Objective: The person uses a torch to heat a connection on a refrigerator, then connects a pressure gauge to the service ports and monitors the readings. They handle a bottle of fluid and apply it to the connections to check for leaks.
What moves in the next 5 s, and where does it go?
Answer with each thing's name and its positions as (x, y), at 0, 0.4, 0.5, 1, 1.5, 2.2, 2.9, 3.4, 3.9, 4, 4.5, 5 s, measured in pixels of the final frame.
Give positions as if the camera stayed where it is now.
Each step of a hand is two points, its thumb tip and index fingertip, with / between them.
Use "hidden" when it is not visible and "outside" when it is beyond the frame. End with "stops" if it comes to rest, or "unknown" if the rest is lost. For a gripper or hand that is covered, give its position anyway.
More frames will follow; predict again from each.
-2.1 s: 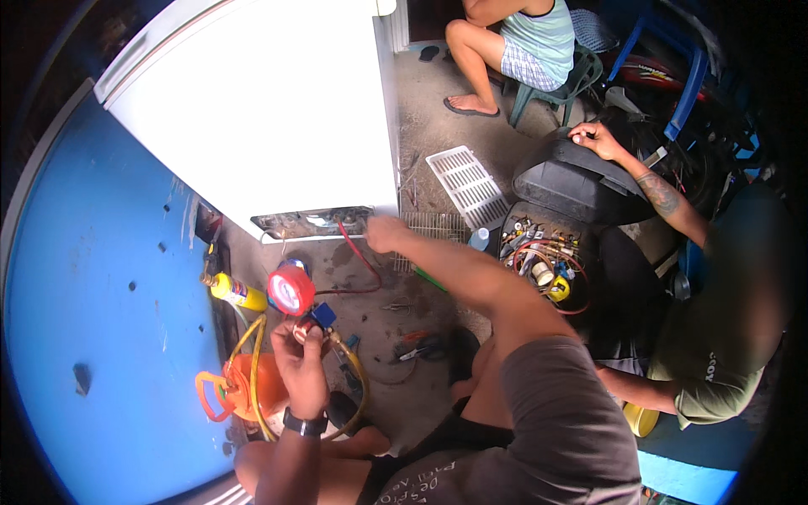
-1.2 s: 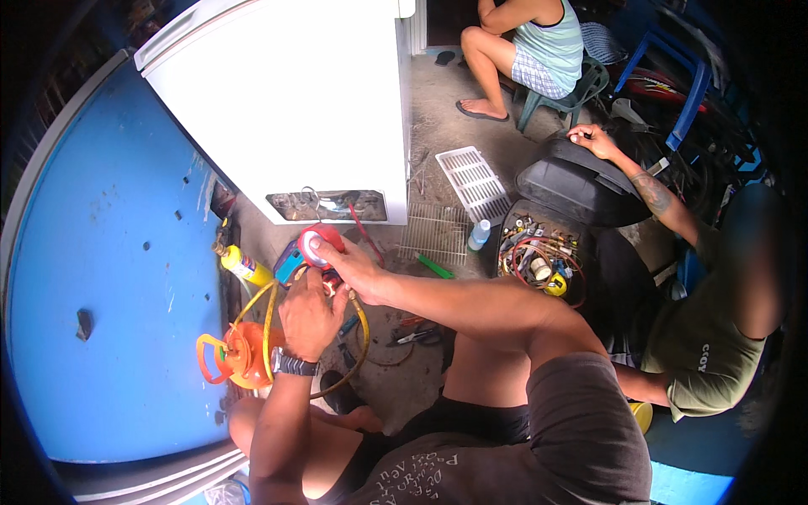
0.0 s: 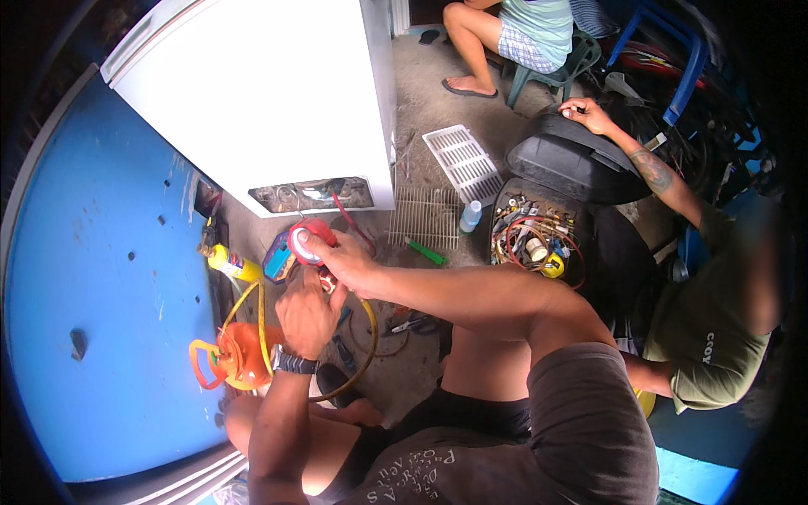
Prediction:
red pressure gauge manifold with hoses: (313, 249) (314, 249) (316, 246) (313, 253) (317, 253) (318, 256) (318, 253) (328, 250) (322, 250) (320, 250) (306, 251) (282, 241)
left hand: (343, 283)/(317, 279) (339, 282)/(316, 281) (335, 278)/(315, 282) (315, 268)/(333, 293) (309, 270)/(332, 306) (327, 273)/(343, 307) (345, 287)/(320, 294) (348, 283)/(327, 285) (343, 280)/(323, 285) (341, 279)/(322, 285) (326, 283)/(314, 279) (291, 285)/(302, 270)
right hand: (303, 236)/(303, 246) (306, 234)/(305, 244) (306, 230)/(305, 239) (302, 243)/(305, 250) (306, 244)/(307, 247) (309, 245)/(311, 249) (309, 239)/(310, 246) (320, 232)/(317, 246) (314, 231)/(312, 247) (312, 231)/(309, 249) (293, 240)/(295, 249) (274, 240)/(293, 247)

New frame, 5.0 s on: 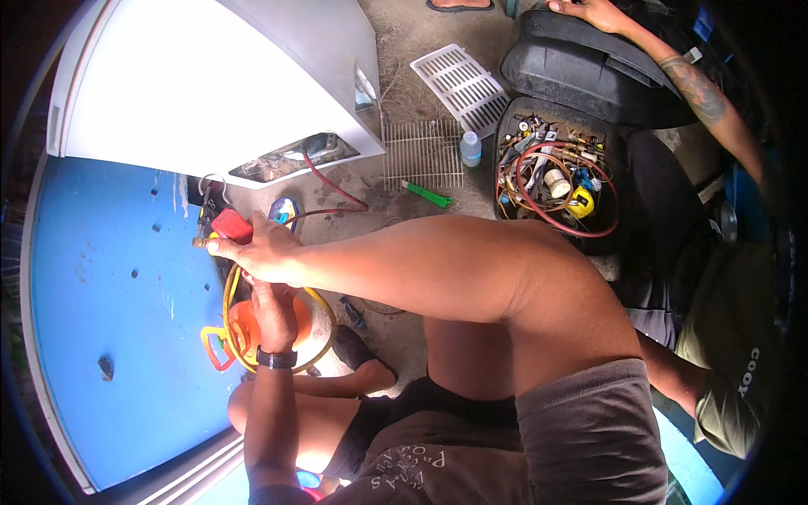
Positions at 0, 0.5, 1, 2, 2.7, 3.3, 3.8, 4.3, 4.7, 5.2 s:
red pressure gauge manifold with hoses: (232, 235) (230, 228) (239, 233) (266, 250) (272, 248) (278, 240) (291, 237) (288, 236) stops
left hand: (250, 277)/(270, 252) (251, 275)/(274, 247) (234, 275)/(279, 263) (255, 284)/(295, 268) (265, 280)/(294, 270) (275, 271)/(294, 265) (290, 266)/(307, 261) (286, 264)/(305, 259) stops
right hand: (212, 245)/(248, 236) (211, 240)/(249, 230) (215, 242)/(250, 234) (242, 252)/(259, 249) (254, 271)/(278, 254) (263, 267)/(289, 238) (273, 263)/(297, 241) (272, 261)/(299, 238) (269, 263)/(299, 243) (269, 263)/(296, 254)

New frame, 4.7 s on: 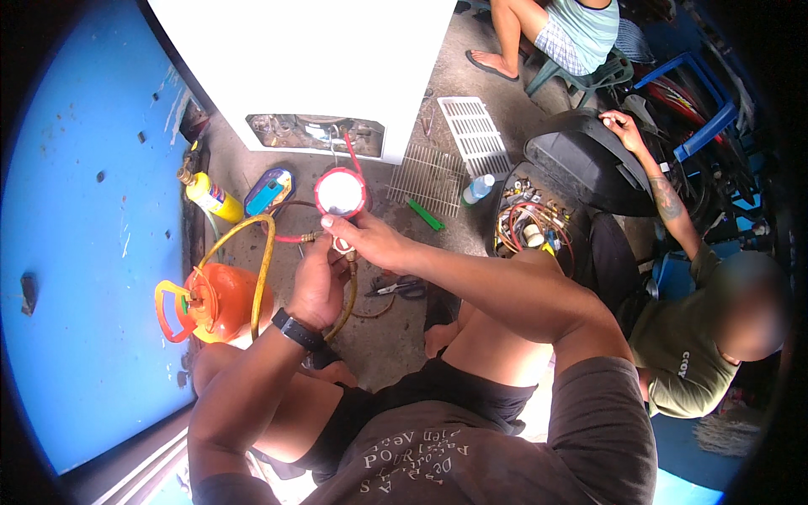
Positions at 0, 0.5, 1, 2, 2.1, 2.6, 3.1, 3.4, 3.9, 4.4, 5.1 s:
red pressure gauge manifold with hoses: (341, 202) (335, 203) (333, 204) (333, 204) (333, 203) (329, 207) (330, 205) (332, 206) (332, 206) (339, 203) (309, 216)
left hand: (327, 230)/(343, 234) (323, 232)/(341, 235) (320, 231)/(341, 236) (318, 232)/(337, 237) (318, 232)/(337, 238) (317, 233)/(334, 238) (319, 232)/(335, 239) (319, 231)/(336, 239) (315, 231)/(335, 239) (324, 231)/(341, 236) (295, 249)/(316, 245)
right hand: (327, 219)/(335, 214) (321, 219)/(329, 224) (321, 220)/(326, 231) (319, 220)/(320, 220) (319, 219)/(321, 219) (316, 222)/(317, 222) (316, 225)/(321, 214) (318, 225)/(320, 219) (317, 221)/(318, 221) (322, 220)/(329, 231) (365, 155)/(371, 144)

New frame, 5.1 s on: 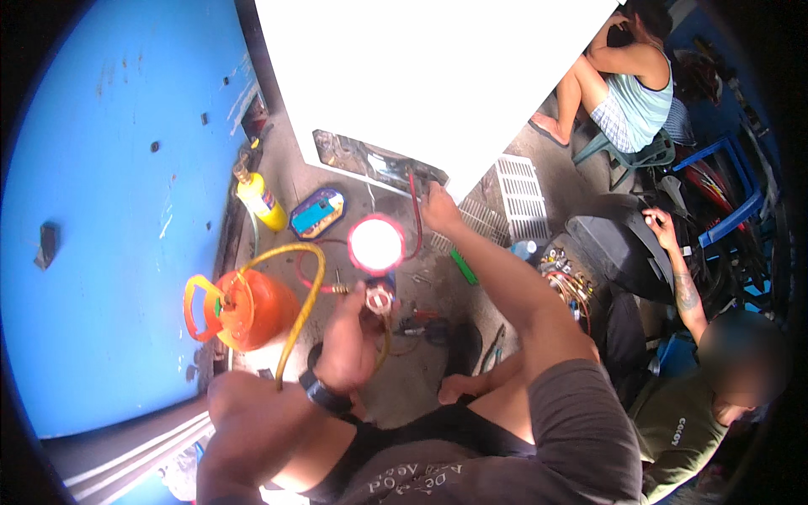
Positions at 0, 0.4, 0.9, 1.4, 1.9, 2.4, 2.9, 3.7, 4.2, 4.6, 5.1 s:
red pressure gauge manifold with hoses: (376, 256) (366, 282) (357, 282) (355, 278) (354, 274) (374, 253) (402, 215) (407, 211) (414, 217) stops
left hand: (356, 285)/(377, 286) (345, 305)/(362, 299) (337, 303)/(363, 301) (337, 302)/(364, 299) (339, 301)/(357, 295) (354, 281)/(373, 284) (386, 248)/(385, 246) (376, 243)/(391, 248) (383, 244)/(397, 250) (378, 241)/(391, 243) (380, 245)/(392, 243)
right hand: (423, 200)/(430, 190) (423, 181)/(432, 172) (416, 183)/(421, 182) (418, 184)/(424, 181) (409, 189)/(415, 181) (422, 203)/(425, 196) (414, 249)/(437, 229) (393, 255)/(428, 241) (401, 265)/(429, 240) (417, 271)/(414, 243) (412, 277)/(402, 268)

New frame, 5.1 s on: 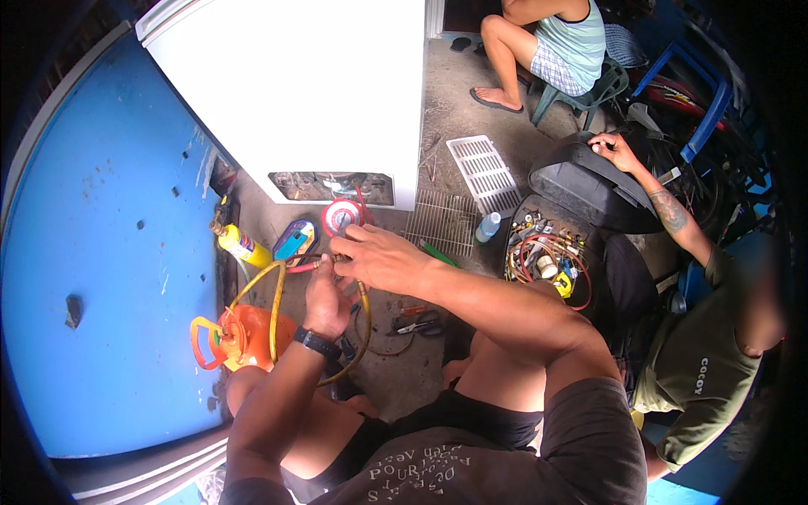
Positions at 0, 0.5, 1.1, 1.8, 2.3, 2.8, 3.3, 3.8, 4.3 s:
red pressure gauge manifold with hoses: (342, 225) (342, 226) (342, 227) (343, 229) (346, 228) (347, 229) (344, 230) (341, 232) (327, 244)
right hand: (352, 275)/(343, 269) (353, 277)/(345, 270) (357, 277)/(346, 269) (357, 278)/(349, 270) (360, 276)/(348, 266) (362, 273)/(347, 261) (344, 265)/(356, 239) (340, 256)/(362, 240) (336, 247)/(365, 249)

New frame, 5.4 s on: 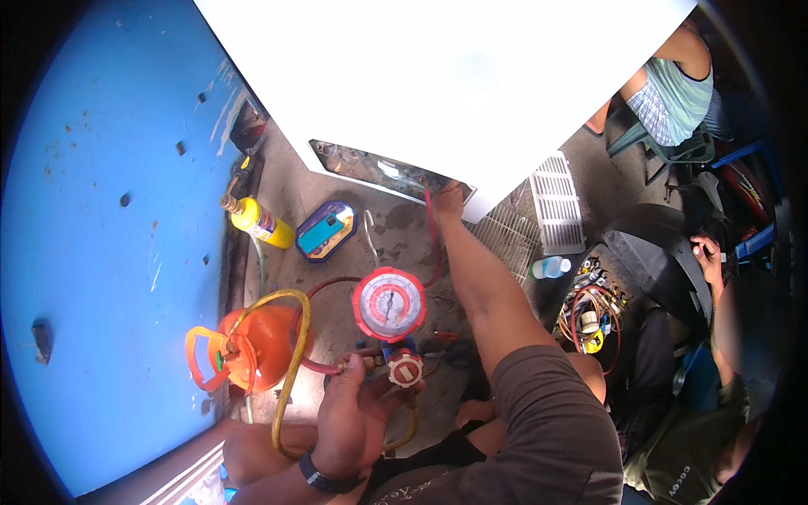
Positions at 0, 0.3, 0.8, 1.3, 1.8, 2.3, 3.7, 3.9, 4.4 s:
red pressure gauge manifold with hoses: (390, 317) (390, 323) (387, 330) (385, 332) (385, 336) (377, 326) (362, 329) (369, 329) (377, 333)
small plastic bottle with blue label: (550, 268) (550, 268) (550, 268) (550, 268) (550, 268) hidden (536, 265) (556, 256) (518, 260)
left hand: (346, 355)/(386, 348) (346, 361)/(383, 353) (348, 368)/(375, 359) (347, 372)/(370, 363) (345, 375)/(370, 366) (342, 367)/(377, 357) (335, 356)/(358, 354) (341, 357)/(362, 353) (349, 362)/(365, 355)
right hand: (439, 191)/(454, 182) (436, 185)/(452, 181) (435, 186)/(444, 185) (437, 186)/(442, 184) (434, 188)/(442, 187) (467, 235)/(461, 215) (536, 261)/(548, 255) (537, 258)/(546, 252) (510, 267)/(521, 252)

